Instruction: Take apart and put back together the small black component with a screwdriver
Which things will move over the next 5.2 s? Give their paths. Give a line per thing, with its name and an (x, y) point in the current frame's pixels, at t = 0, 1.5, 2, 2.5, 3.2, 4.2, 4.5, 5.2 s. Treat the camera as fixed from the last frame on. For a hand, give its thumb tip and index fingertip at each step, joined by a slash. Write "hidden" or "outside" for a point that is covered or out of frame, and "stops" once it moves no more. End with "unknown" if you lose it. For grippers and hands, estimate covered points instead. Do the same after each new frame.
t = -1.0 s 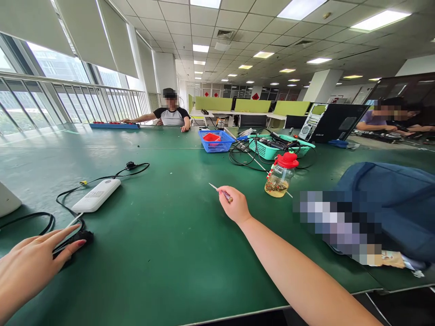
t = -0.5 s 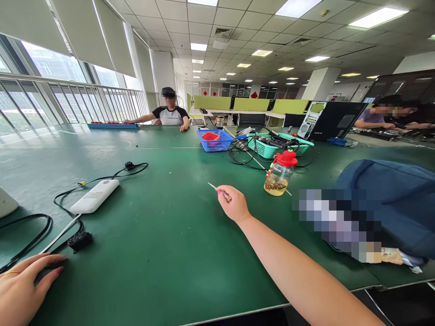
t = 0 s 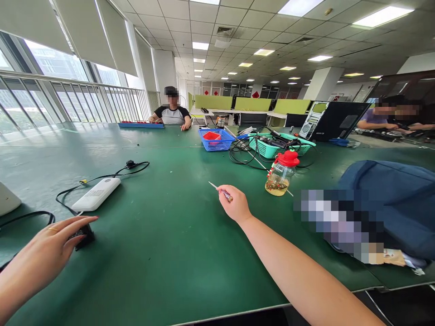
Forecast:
small screwdriver: (223, 192) (221, 192) (221, 193) (221, 192) (217, 193) (211, 209) stops
black component body: hidden (80, 233) (80, 234) (109, 220) (199, 193) stops
right hand: (221, 192)/(216, 191) (220, 192)/(215, 192) (220, 193)/(215, 192) (219, 193)/(214, 192) (215, 196)/(210, 193) (206, 208)/(205, 213) stops

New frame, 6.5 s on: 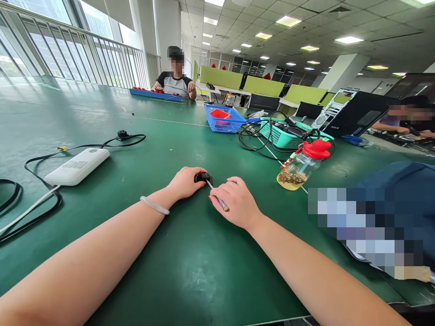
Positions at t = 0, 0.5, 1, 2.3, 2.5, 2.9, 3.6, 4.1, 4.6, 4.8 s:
small screwdriver: (220, 198) (222, 191) (230, 181) (228, 186) (227, 186) (233, 182) (230, 186) (221, 195) (230, 187) (229, 187)
right hand: (212, 195)/(213, 199) (216, 190)/(214, 191) (226, 181)/(223, 180) (223, 185)/(219, 185) (223, 186)/(219, 185) (229, 177)/(226, 180) (225, 185)/(221, 188) (215, 196)/(209, 195) (224, 183)/(220, 187) (223, 183)/(220, 189)

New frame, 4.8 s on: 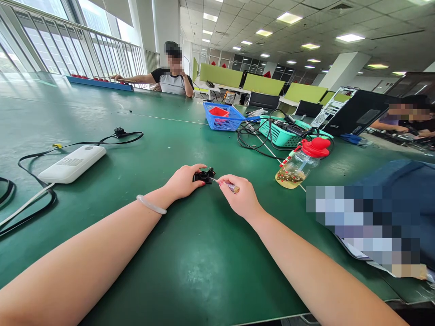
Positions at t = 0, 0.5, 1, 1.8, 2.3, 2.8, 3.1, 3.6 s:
small screwdriver: (227, 185) (226, 185) (230, 178) (226, 182) (226, 183) (228, 182) (228, 182) (232, 176)
left hand: (204, 182)/(206, 168) (205, 180)/(208, 167) (194, 164)/(199, 156) (210, 183)/(211, 168) (201, 178)/(205, 165) (205, 181)/(210, 168) (206, 178)/(204, 166) (211, 183)/(211, 172)
right hand: (221, 182)/(218, 187) (221, 182)/(217, 185) (226, 178)/(220, 176) (221, 182)/(217, 181) (221, 182)/(217, 185) (223, 180)/(217, 179) (223, 180)/(218, 182) (232, 173)/(225, 176)

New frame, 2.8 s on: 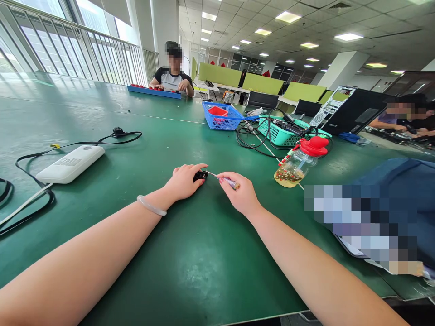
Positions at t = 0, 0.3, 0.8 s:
right hand: (221, 180)/(216, 179) (222, 179)/(216, 182) (230, 172)/(223, 175)

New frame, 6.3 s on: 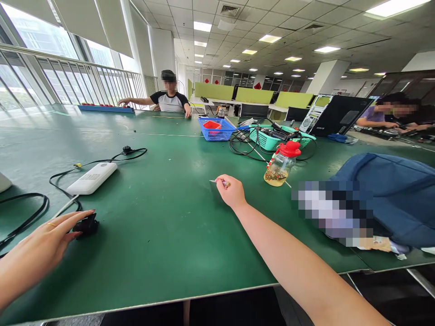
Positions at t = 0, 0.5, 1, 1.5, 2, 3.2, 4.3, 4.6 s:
small screwdriver: (222, 182) (221, 183) (221, 183) (219, 181) (218, 181) (208, 201) (219, 183) (219, 184)
black component body: (86, 227) (89, 226) (95, 226) (194, 191) (195, 183) stops
left hand: (77, 228)/(90, 212) (84, 229)/(95, 213) (94, 228)/(104, 215) (195, 196)/(198, 185) (198, 188)/(197, 174) (195, 187)/(197, 181) stops
right hand: (219, 180)/(215, 184) (219, 180)/(215, 185) (219, 180)/(215, 185) (214, 182)/(211, 182) (215, 178)/(212, 184) (201, 195)/(202, 201) (213, 181)/(212, 185) (213, 182)/(213, 187)

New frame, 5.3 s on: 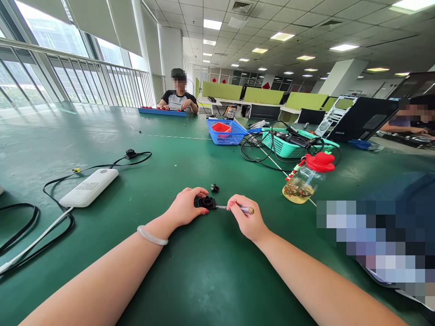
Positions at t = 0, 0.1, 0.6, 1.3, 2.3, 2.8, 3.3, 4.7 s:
small screwdriver: (237, 208) (237, 209) (237, 205) (228, 219) (236, 203) (232, 198) (229, 199) (233, 194)
left hand: (207, 211)/(208, 195) (206, 211)/(209, 195) (206, 211)/(208, 197) (207, 211)/(209, 198) (201, 195)/(206, 185) (198, 196)/(200, 194) (200, 194)/(192, 204) (208, 213)/(213, 208)
right hand: (232, 202)/(230, 213) (232, 202)/(230, 214) (231, 201)/(231, 210) (221, 214)/(220, 224) (228, 203)/(225, 205) (227, 198)/(223, 195) (225, 201)/(220, 196) (231, 193)/(225, 193)

